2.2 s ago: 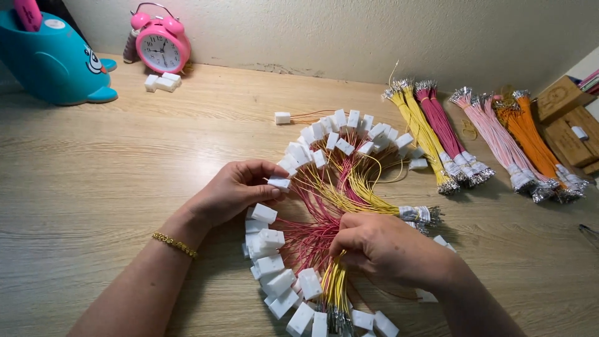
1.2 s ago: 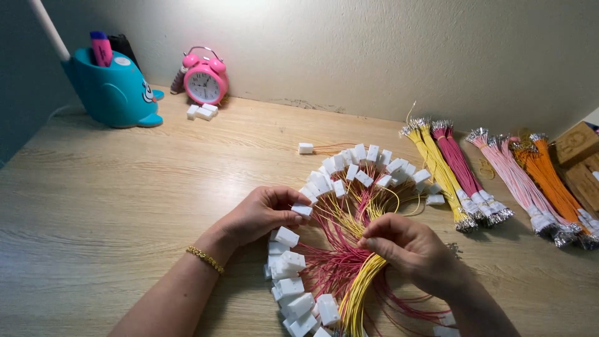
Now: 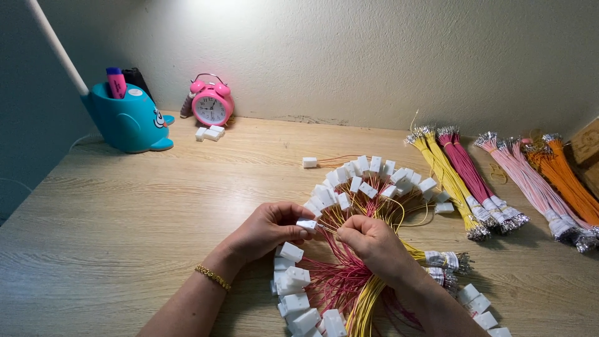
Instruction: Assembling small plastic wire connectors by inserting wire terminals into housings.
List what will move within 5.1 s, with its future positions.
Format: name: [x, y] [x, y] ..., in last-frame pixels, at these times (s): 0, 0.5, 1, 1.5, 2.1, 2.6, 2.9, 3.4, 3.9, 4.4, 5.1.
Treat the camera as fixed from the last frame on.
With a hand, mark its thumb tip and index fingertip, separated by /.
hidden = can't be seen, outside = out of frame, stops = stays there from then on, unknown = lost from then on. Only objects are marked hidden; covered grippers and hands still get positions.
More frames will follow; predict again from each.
white plastic connector housing: [306, 225] [307, 225] [307, 226] [309, 227] [310, 228] [309, 222] [308, 214] [309, 214] [314, 215] hidden hidden
white plastic connector housing: [291, 252] [291, 252] [291, 252] [291, 252] [291, 252] [291, 252] [291, 252] [293, 257] [295, 257] [305, 222] [307, 225]
left hand: [309, 233]/[314, 219] [310, 235]/[315, 220] [310, 236]/[316, 221] [310, 235]/[314, 221] [312, 238]/[315, 225] [311, 231]/[313, 218] [309, 224]/[309, 208] [304, 216]/[303, 209] [300, 206]/[303, 218] [300, 207]/[308, 215] [303, 222]/[306, 219]
right hand: [340, 232]/[347, 246] [330, 234]/[333, 243] [329, 231]/[327, 236] [325, 229]/[328, 237] [327, 230]/[328, 240] [327, 225]/[326, 217] [309, 252]/[312, 252] [303, 263]/[306, 261] [306, 258]/[313, 257] [323, 233]/[328, 244] [319, 233]/[325, 238]

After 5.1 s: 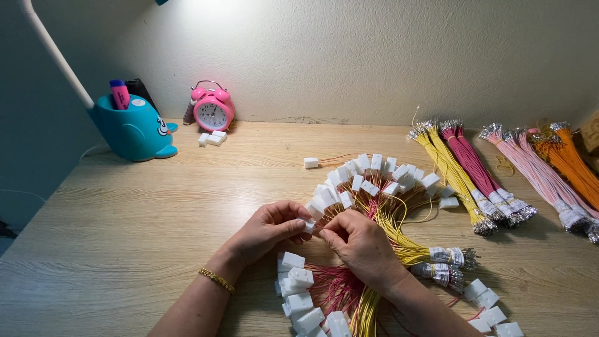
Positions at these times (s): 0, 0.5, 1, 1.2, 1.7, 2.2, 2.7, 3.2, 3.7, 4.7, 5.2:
yellow wire with metal terminal: hidden hidden [361, 294] [369, 291] [334, 235] [331, 232] [331, 233] [329, 232] [324, 231] stops
left hand: [305, 223]/[308, 219] [309, 235]/[318, 222] [309, 233]/[318, 220] [308, 231]/[319, 219] [309, 234]/[316, 218] [309, 235]/[315, 221] [309, 235]/[315, 222] [310, 235]/[315, 222] [311, 237]/[316, 224] [314, 241]/[318, 230] [315, 241]/[320, 230]
right hand: [321, 233]/[328, 238] [336, 239]/[335, 242] [360, 293]/[364, 296] [375, 288]/[375, 297] [341, 241]/[338, 240] [336, 233]/[340, 243] [335, 232]/[344, 247] [333, 230]/[341, 245] [327, 229]/[332, 241] [324, 231]/[332, 245] [324, 234]/[327, 243]

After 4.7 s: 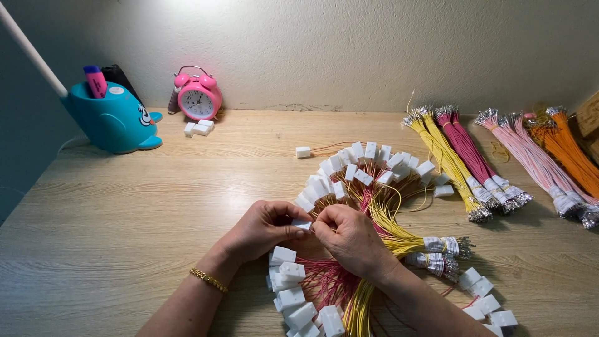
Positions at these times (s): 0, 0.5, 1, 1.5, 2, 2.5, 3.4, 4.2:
white plastic connector housing: [301, 225] [302, 225] [303, 226] [302, 226] [302, 221] [302, 223] [303, 223] [305, 210]
right hand: [316, 223]/[324, 237] [316, 226]/[319, 235] [317, 227]/[319, 235] [316, 227]/[316, 234] [318, 224]/[322, 232] [315, 226]/[319, 234] [320, 224]/[323, 231] [322, 260]/[319, 257]

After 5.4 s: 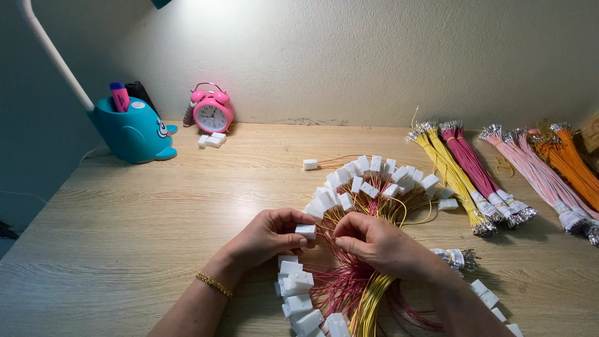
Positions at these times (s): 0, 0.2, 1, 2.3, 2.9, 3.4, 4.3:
yellow wire with metal terminal: hidden hidden [374, 274] [333, 231] [333, 230] [331, 232] [323, 234]
right hand: [337, 243]/[337, 245] [365, 257]/[364, 262] [380, 273]/[373, 276] [340, 234]/[342, 236] [341, 233]/[342, 239] [334, 233]/[338, 236] [329, 236]/[329, 240]

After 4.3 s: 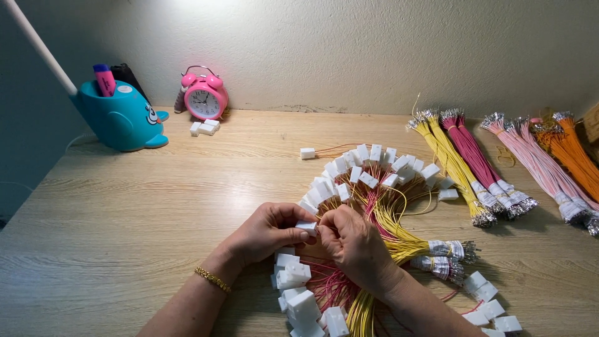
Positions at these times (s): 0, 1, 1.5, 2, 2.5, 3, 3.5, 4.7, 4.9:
white plastic connector housing: [306, 227] [308, 212] hidden hidden hidden hidden hidden hidden hidden
yellow wire with metal terminal: hidden hidden hidden hidden [366, 284] [366, 282] [332, 223] stops
left hand: [309, 236]/[315, 223] [309, 218]/[302, 217] [297, 203]/[319, 215] [304, 221]/[314, 214] stops
right hand: [325, 228]/[325, 232] [314, 260]/[317, 260] [332, 232]/[335, 240] [333, 231]/[336, 241] [370, 283]/[366, 282] [365, 278]/[369, 281] [338, 223]/[338, 227] [341, 224]/[347, 234] [338, 227]/[340, 235]

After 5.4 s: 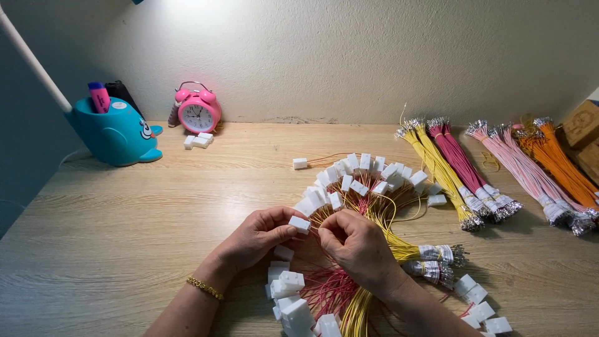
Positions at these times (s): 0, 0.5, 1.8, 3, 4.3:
left hand: [297, 229]/[306, 224] [301, 232]/[309, 226] [301, 230]/[308, 226] [297, 219]/[283, 215] [299, 231]/[311, 225]
right hand: [322, 231]/[324, 239] [319, 229]/[320, 237] [316, 232]/[318, 233] [307, 266]/[314, 264] [328, 236]/[329, 246]

